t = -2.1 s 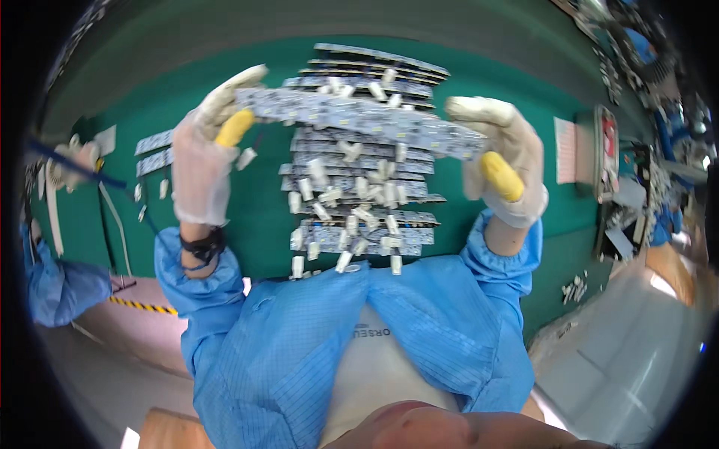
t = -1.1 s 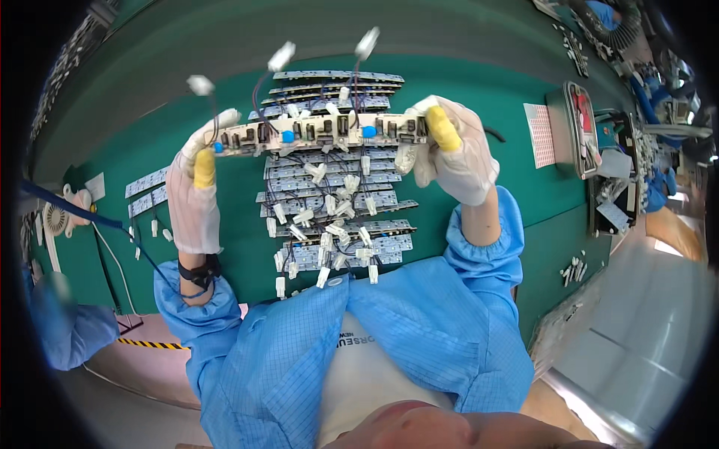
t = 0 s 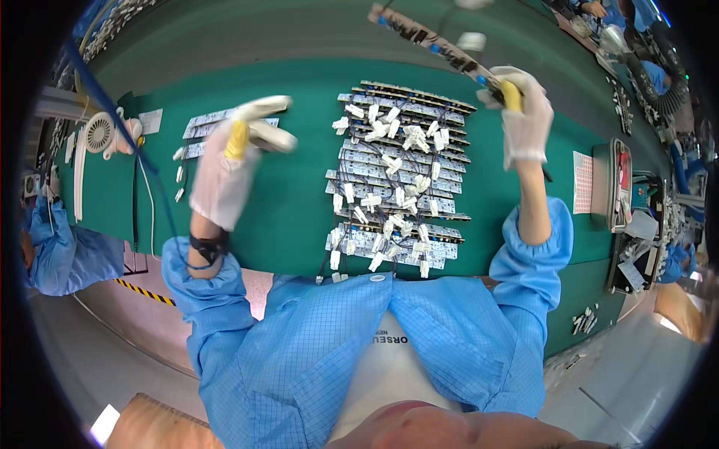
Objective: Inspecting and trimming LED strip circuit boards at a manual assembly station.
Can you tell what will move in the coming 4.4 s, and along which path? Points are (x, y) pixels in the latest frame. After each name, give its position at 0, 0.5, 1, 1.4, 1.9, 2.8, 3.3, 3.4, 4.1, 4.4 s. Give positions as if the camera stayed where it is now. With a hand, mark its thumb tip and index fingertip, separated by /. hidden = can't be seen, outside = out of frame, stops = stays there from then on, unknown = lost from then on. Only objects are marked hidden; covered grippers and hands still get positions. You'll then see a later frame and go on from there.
LED strip circuit board: (438, 47) (409, 178) (413, 186) (405, 185) (406, 177) (399, 178) (392, 171) (394, 177) (405, 174) (401, 170)
left hand: (250, 126)/(283, 105) (361, 209)/(342, 144) (332, 226)/(320, 156) (308, 215)/(304, 151) (291, 164)/(292, 135) (319, 233)/(312, 155) (298, 204)/(299, 139) (302, 216)/(304, 145) (285, 153)/(288, 120) (287, 175)/(277, 122)
right hand: (501, 88)/(498, 80) (496, 179)/(488, 155) (525, 179)/(510, 158) (523, 181)/(506, 159) (520, 216)/(487, 161) (503, 167)/(495, 139) (511, 173)/(493, 143) (509, 177)/(491, 147) (499, 208)/(478, 159) (505, 182)/(486, 143)

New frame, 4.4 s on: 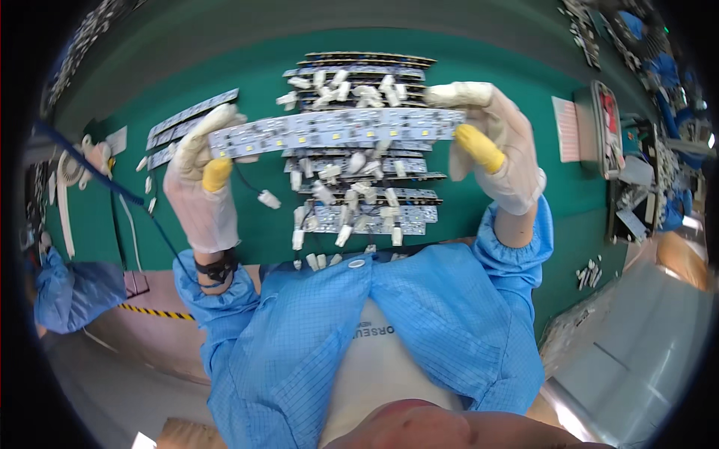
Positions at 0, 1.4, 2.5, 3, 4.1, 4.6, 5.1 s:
LED strip circuit board: (337, 128) (344, 115) (183, 99) (189, 99) stops
LED strip circuit board: (371, 55) (371, 55) (371, 55) (372, 46) (354, 133) (341, 135) (339, 129)
left hand: (225, 158)/(221, 109) (240, 143)/(260, 119) (138, 113)/(145, 105) (278, 157)/(295, 159) (269, 188)/(269, 122) (233, 179)/(231, 114) (228, 151)/(234, 103)
right hand: (463, 124)/(440, 89) (467, 93)/(437, 94) (437, 113)/(432, 77) (443, 56)/(427, 47) (481, 107)/(461, 93) (462, 119)/(446, 95) (461, 143)/(433, 100)

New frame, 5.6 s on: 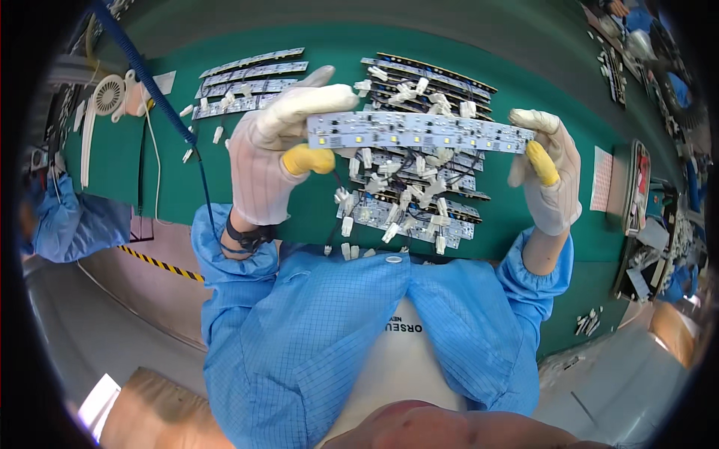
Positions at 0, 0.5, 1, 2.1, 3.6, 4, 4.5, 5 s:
LED strip circuit board: (421, 131) (416, 126) (411, 128) (415, 117) hidden hidden hidden hidden
LED strip circuit board: (438, 70) (438, 70) (438, 70) (438, 70) (438, 70) (437, 58) (416, 134) (429, 154)
bunch of LED strip boards: (246, 83) (246, 83) (246, 83) (246, 83) outside outside stops
left hand: (330, 170)/(335, 96) (316, 156)/(324, 86) (313, 101)/(313, 65) (302, 109)/(308, 90) outside (335, 112)/(338, 66) (344, 137)/(384, 104) (368, 154)/(324, 70)
right hand: (532, 140)/(518, 113) (526, 135)/(512, 114) (522, 178)/(497, 121) (505, 151)/(506, 120) (513, 126)/(506, 102) (499, 75)/(494, 68) (513, 157)/(511, 114) (524, 177)/(511, 137)

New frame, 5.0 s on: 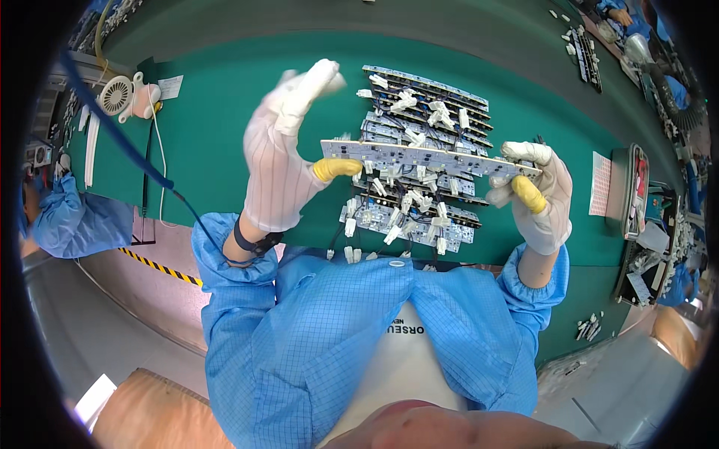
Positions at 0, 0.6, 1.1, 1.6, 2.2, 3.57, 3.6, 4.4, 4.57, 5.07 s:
LED strip circuit board: (431, 158) (439, 157) (454, 137) (463, 144) (462, 141) (473, 146) (468, 149) (442, 150) (441, 155) (436, 142)
left hand: (374, 158)/(334, 77) (370, 200)/(361, 132) (189, 424)/(79, 119) unknown
right hand: (522, 181)/(511, 144) (546, 169)/(530, 140) (569, 157)/(544, 129) (564, 173)/(547, 136) (562, 160)/(543, 128) (575, 174)/(563, 144) (578, 175)/(566, 145) (550, 160)/(531, 134) (548, 163)/(527, 139) (519, 312)/(462, 269)

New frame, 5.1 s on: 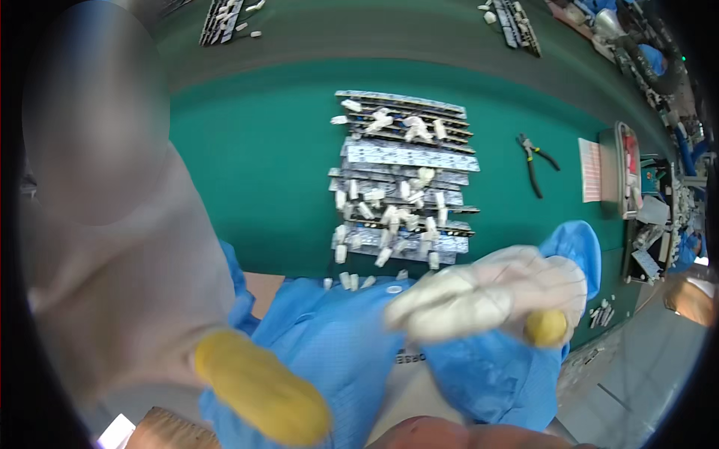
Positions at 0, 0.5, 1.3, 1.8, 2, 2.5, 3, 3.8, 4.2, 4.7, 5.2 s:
LED strip circuit board: hidden hidden hidden hidden hidden hidden hidden (402, 69) (432, 68) (424, 177) (416, 182)
bunch of LED strip boards: (516, 25) (516, 25) (516, 25) (516, 25) (516, 25) (486, 13) (428, 33) (402, 88) (412, 91) stops
right hand: (501, 299)/(439, 269) (631, 418)/outside unknown

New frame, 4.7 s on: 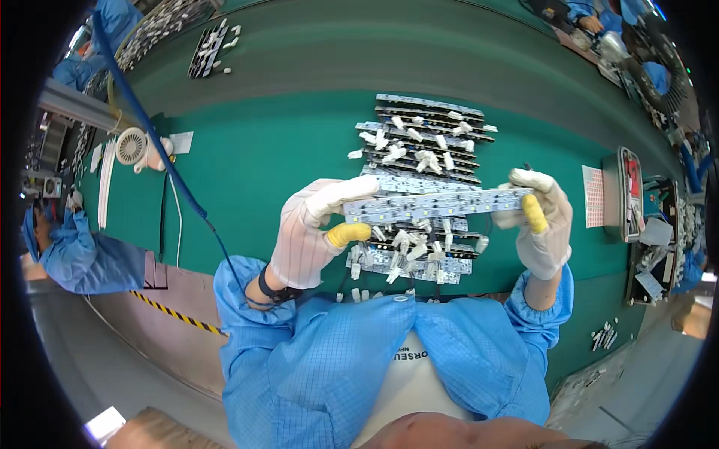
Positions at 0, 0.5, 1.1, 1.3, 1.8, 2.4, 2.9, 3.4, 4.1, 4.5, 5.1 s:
LED strip circuit board: (438, 204) (429, 209) (418, 205) (413, 200) (415, 202) (420, 213) (420, 208) (414, 197) (416, 208) (417, 211) (420, 217)
black and yellow cutting pliers: (529, 177) (529, 177) (529, 177) (534, 175) (545, 171) (450, 212) (447, 208) stops
left hand: (372, 237)/(361, 187) (361, 253)/(360, 189) (327, 233)/(328, 179) (324, 215)/(323, 170) (334, 212)/(329, 172) (367, 231)/(364, 184) (374, 229)/(366, 183) (382, 239)/(368, 191) (372, 233)/(365, 187) (372, 233)/(364, 187) (369, 227)/(356, 180)
right hand: (530, 196)/(515, 172) (533, 197)/(519, 177) (524, 201)/(508, 182) (515, 198)/(515, 162) (541, 192)/(543, 168) (455, 234)/(468, 186) (456, 224)/(465, 185) (448, 223)/(461, 191) (445, 227)/(455, 188) (448, 226)/(455, 183) (450, 227)/(457, 182)

